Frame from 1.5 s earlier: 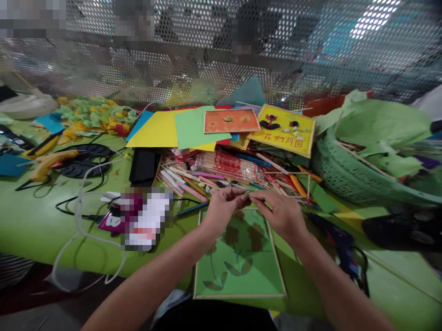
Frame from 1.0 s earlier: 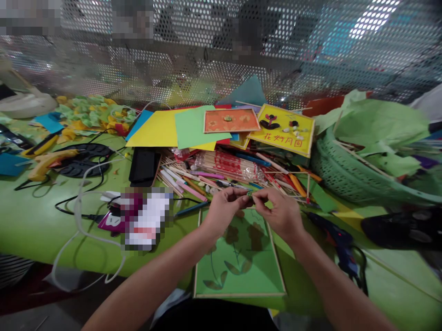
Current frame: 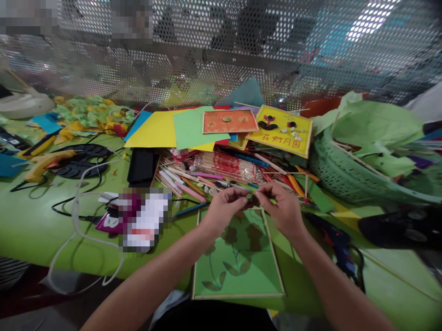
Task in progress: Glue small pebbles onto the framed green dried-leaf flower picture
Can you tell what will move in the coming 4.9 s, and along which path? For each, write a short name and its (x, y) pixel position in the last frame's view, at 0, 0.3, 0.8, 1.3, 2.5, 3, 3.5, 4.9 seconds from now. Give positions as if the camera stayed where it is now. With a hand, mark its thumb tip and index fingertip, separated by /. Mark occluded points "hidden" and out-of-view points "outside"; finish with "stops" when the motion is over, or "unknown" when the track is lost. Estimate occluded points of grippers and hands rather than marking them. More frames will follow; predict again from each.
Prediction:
small pale green pebble: (250, 198) (249, 195) (250, 195) (248, 194) (247, 194) (248, 198) (249, 198) (230, 235)
left hand: (255, 199)/(252, 195) (252, 196)/(251, 193) (252, 197)/(248, 192) (252, 199)/(249, 196) (251, 197)/(246, 188) (253, 202)/(245, 197) (251, 201)/(244, 196) (223, 170)/(227, 181)
right hand: (257, 193)/(257, 196) (264, 187)/(261, 185) (256, 193)/(255, 190) (254, 195)/(252, 199) (252, 199)/(250, 191) (249, 204)/(253, 199) (255, 198)/(253, 195) (234, 238)/(235, 233)

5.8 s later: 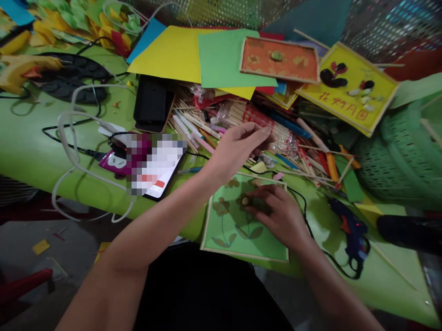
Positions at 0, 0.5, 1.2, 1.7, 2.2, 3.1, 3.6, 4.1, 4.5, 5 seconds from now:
small pale green pebble: (245, 201) (282, 181) (297, 181) (297, 166) (296, 166) (297, 172) stops
blue hot glue gun: (351, 225) (351, 225) (351, 225) (351, 225) (355, 223) (422, 256) (374, 220) (359, 207) (355, 205) (351, 205)
left hand: (277, 124)/(271, 142) (288, 164)/(282, 165) (310, 191)/(301, 178) (305, 176)/(297, 160) (299, 173)/(288, 159) (302, 180)/(292, 164) (304, 183)/(296, 166) (306, 182)/(296, 167) stops
right hand: (248, 205)/(247, 198) (283, 187)/(288, 183) (296, 185)/(300, 185) (371, 228)/(384, 225) (346, 230)/(361, 226) (427, 265)/(377, 242) (363, 222)/(330, 225) (337, 210)/(317, 211) (331, 209)/(316, 209) (326, 207)/(313, 208)

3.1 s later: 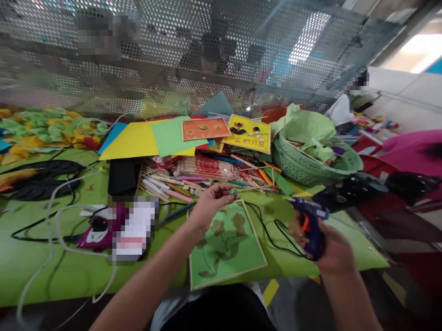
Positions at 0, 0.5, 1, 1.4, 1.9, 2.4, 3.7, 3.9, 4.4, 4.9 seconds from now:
blue hot glue gun: (310, 215) (276, 205) (275, 200) (274, 200) (274, 200) (274, 200) (272, 201) (272, 200) (280, 199) (301, 211)
left hand: (236, 197)/(232, 188) (238, 198)/(234, 189) (238, 197)/(234, 189) (238, 197)/(233, 190) (238, 196)/(233, 190) (237, 196)/(233, 189) (237, 197)/(233, 190) (237, 196)/(233, 190) (233, 192)/(231, 188) (225, 217)/(224, 212)
right hand: (317, 220)/(299, 218) (275, 209)/(268, 219) (268, 207)/(265, 213) (266, 208)/(264, 212) (264, 208)/(264, 212) (263, 208)/(264, 212) (262, 207)/(263, 212) (263, 207)/(263, 211) (272, 205)/(270, 212) (296, 213)/(291, 223)

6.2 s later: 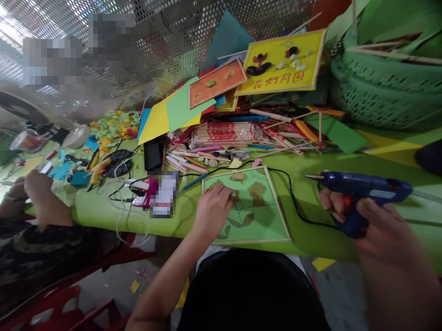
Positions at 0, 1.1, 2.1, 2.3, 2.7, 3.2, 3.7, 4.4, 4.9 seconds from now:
blue hot glue gun: (363, 191) (366, 191) outside (424, 181) (368, 174) (359, 181) (353, 182) stops
left hand: (231, 198)/(232, 197) (230, 205)/(234, 194) (229, 184)/(236, 176) (233, 179)/(239, 175) (233, 176)/(239, 173) (235, 178)/(240, 176) (199, 154)/(204, 151) (204, 155)/(208, 152) (227, 168)/(234, 160)
right hand: (358, 200)/(344, 208) (361, 198)/(354, 216) (419, 195)/(419, 189) (395, 192)/(395, 189) (349, 182)/(350, 185) (373, 191)/(391, 204) (266, 166)/(263, 166) (232, 159)/(226, 154) (231, 166)/(237, 155)

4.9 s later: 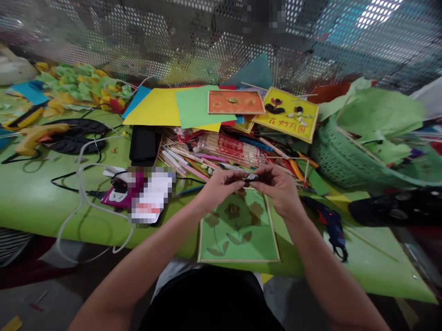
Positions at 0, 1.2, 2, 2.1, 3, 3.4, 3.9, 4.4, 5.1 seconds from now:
small grey-white pebble: (251, 177) (248, 181) (249, 183) (249, 182) (248, 182) (247, 185) stops
left hand: (249, 185)/(252, 178) (252, 186)/(247, 179) (252, 189)/(250, 178) (253, 189)/(251, 177) (254, 186)/(247, 178) (254, 185)/(245, 183) (253, 185)/(245, 184) stops
right hand: (251, 184)/(257, 175) (253, 183)/(252, 183) (256, 179)/(257, 183) (260, 177)/(260, 179) (253, 186)/(251, 180) (252, 189)/(248, 184) stops

